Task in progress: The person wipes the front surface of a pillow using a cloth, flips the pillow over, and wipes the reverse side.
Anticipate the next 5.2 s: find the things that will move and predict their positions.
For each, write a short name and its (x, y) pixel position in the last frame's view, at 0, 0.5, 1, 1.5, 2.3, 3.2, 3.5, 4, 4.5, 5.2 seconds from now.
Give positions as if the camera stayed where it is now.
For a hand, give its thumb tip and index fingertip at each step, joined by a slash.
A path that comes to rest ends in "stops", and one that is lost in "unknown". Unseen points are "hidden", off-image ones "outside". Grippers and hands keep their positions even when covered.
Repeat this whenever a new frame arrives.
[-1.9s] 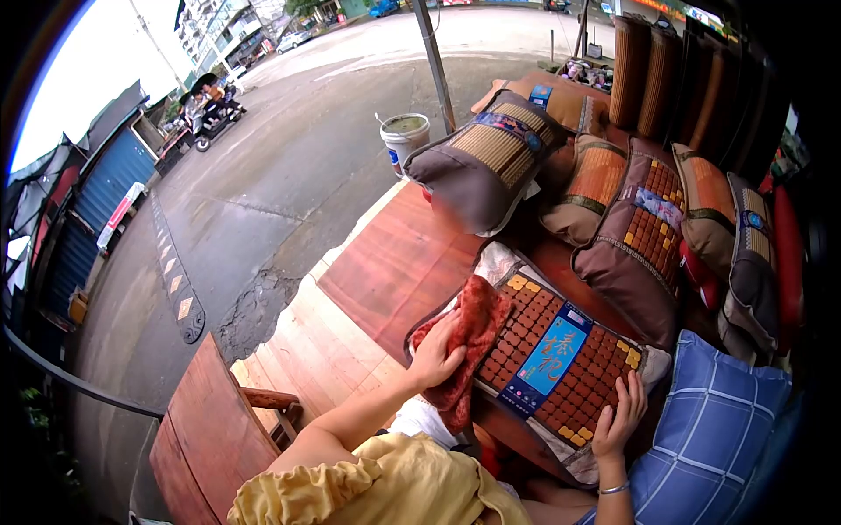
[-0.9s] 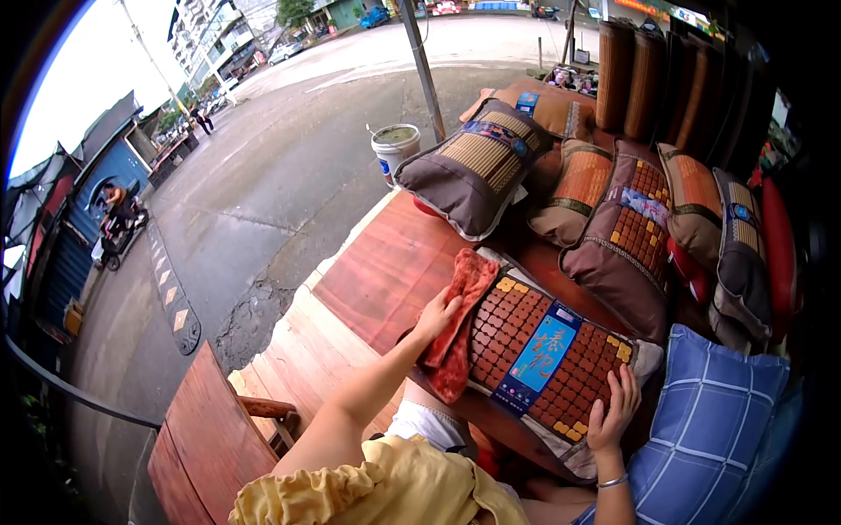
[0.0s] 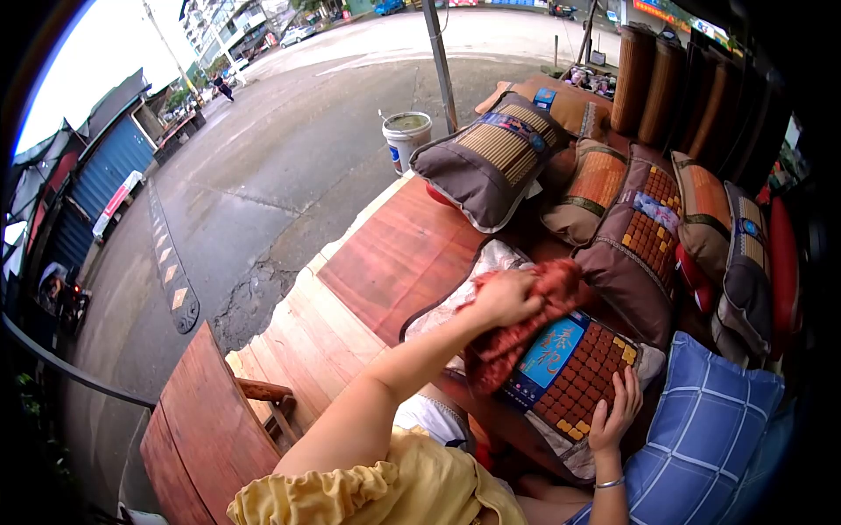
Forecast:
red fuzzy cloth: (520, 312) (491, 336) (556, 348) (491, 330) (488, 313) (495, 303) (467, 330) (542, 336) (465, 319) (557, 343)
left hand: (537, 300)/(533, 281) (485, 346)/(488, 308) (566, 348)/(573, 314) (487, 336)/(490, 302) (492, 294)/(490, 272) (505, 282)/(504, 272) (463, 330)/(462, 301) (557, 329)/(561, 298) (461, 307)/(463, 287) (566, 343)/(572, 308)

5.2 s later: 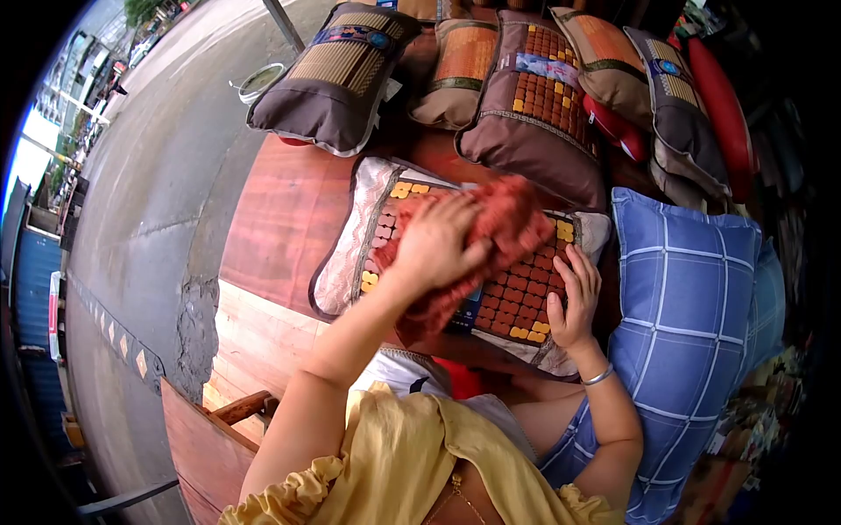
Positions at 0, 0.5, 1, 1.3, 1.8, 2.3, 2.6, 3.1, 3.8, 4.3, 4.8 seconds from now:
red fuzzy cloth: (470, 247) (379, 261) (480, 263) (376, 234) (477, 289) (415, 234) (366, 251) (505, 274) (363, 261) (480, 246) (370, 207)
left hand: (482, 244)/(474, 201) (378, 267)/(363, 232) (488, 276)/(487, 226) (368, 214)/(362, 197) (486, 328)/(498, 280) (419, 225)/(406, 194) (364, 244)/(351, 219) (523, 314)/(538, 260) (361, 261)/(347, 232) (504, 266)/(507, 218) (368, 188)/(368, 176)

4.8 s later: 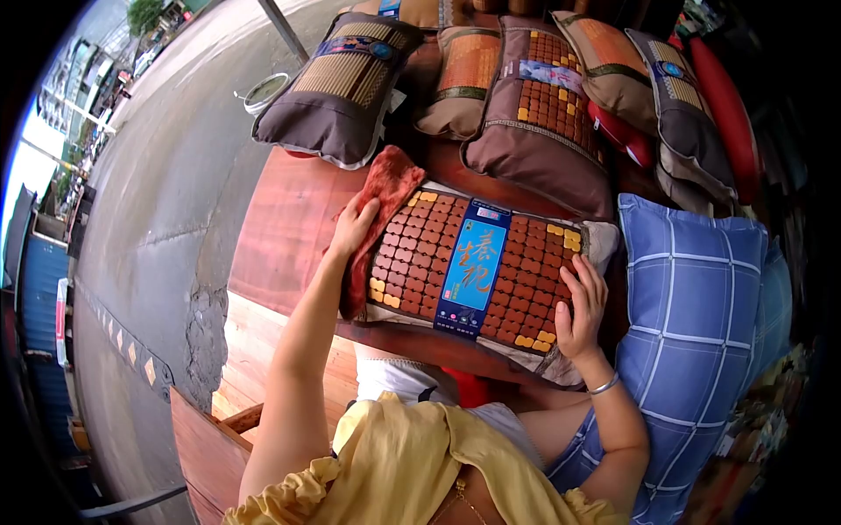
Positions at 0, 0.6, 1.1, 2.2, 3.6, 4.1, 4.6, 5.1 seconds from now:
red fuzzy cloth: (377, 219) (520, 272) (399, 213) (526, 257) (601, 268) (535, 311) (579, 298) (516, 302)
left hand: (375, 200)/(374, 189) (542, 313)/(559, 261) (405, 203)/(395, 188) (413, 215)/(412, 198) (436, 193)/(435, 181) stops
right hand: (562, 302)/(564, 269) (560, 307)/(579, 269) (563, 301)/(569, 266) (492, 221)/(515, 207) (593, 244)/(598, 237) (488, 331)/(522, 288) (578, 275)/(591, 255) (453, 336)/(470, 297)

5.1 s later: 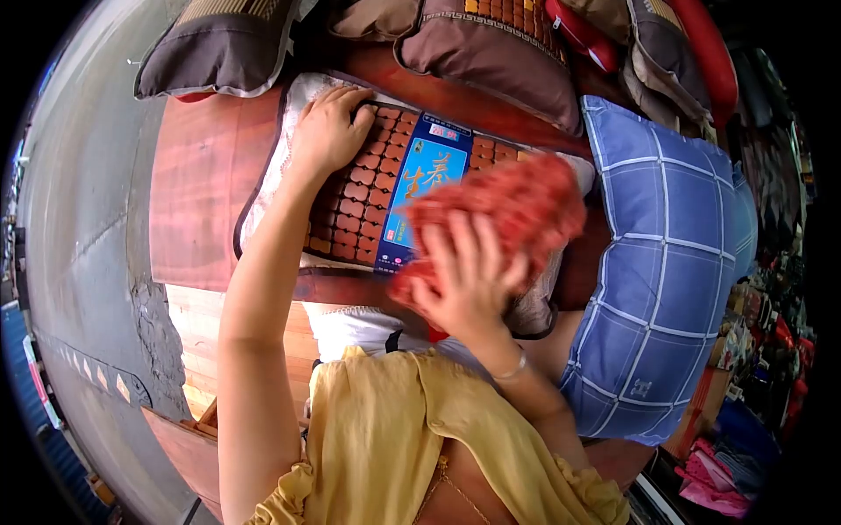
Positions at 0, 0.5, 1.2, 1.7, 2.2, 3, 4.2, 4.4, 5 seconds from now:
red fuzzy cloth: (490, 226) (532, 253) (532, 255) (535, 260) (538, 272) (452, 231) (557, 185) (575, 190) (554, 185)
right hand: (417, 276)/(433, 227) (490, 276)/(519, 236) (498, 273)/(511, 238) (500, 278)/(510, 246) (494, 290)/(526, 253) (374, 286)/(359, 255) (543, 132)/(556, 109) (576, 144)/(581, 125) (542, 152)/(545, 118)

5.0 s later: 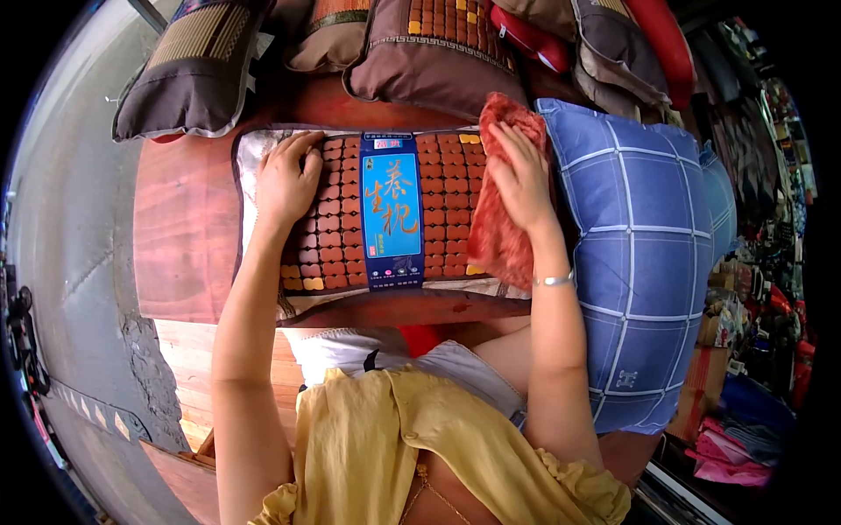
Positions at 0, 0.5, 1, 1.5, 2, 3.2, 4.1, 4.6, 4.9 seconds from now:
red fuzzy cloth: (507, 190) (528, 252) (520, 181) (518, 253) (518, 181) (500, 191) (509, 198) (408, 218) (509, 186)
right hand: (491, 160)/(492, 127) (532, 228)/(542, 195) (503, 151)/(502, 126) (513, 252)/(532, 211) (494, 163)/(493, 137) (468, 183)/(480, 149) (479, 209)/(500, 164) (351, 276)/(350, 220) (484, 183)/(493, 150)

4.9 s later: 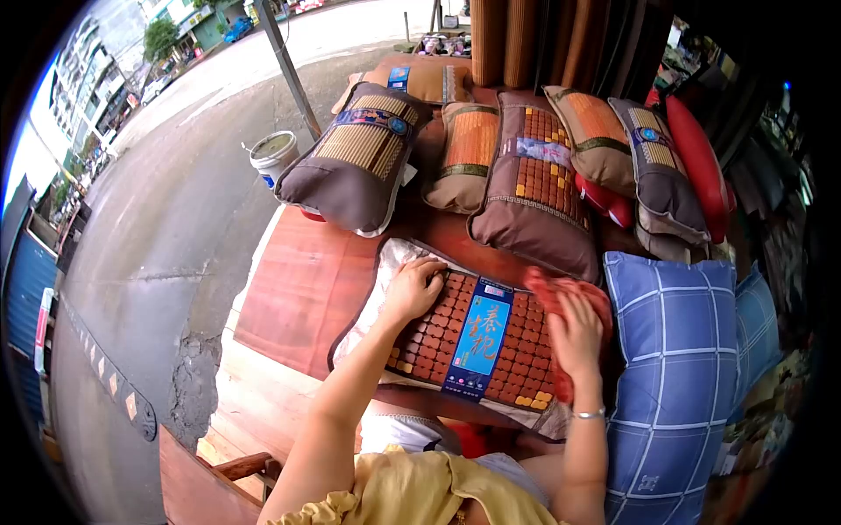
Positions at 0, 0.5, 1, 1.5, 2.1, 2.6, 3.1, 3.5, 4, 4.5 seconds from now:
red fuzzy cloth: (570, 322) (509, 335) (582, 319) (575, 328) (505, 322) (511, 358) (545, 326) (497, 353) (554, 324) (490, 327)
left hand: (436, 276)/(440, 265) (439, 279)/(441, 268) (437, 274)/(440, 265) (437, 272)/(440, 264) (434, 275)/(440, 264) (434, 271)/(439, 262) (417, 263)/(426, 253) stops
right hand: (553, 318)/(563, 294) (462, 367)/(473, 331) (565, 345)/(580, 317) (558, 323)/(579, 296) (455, 326)/(470, 286) (466, 386)/(478, 345) (517, 319)/(537, 290) (443, 377)/(456, 333) (537, 328)/(555, 298) (445, 340)/(461, 299)

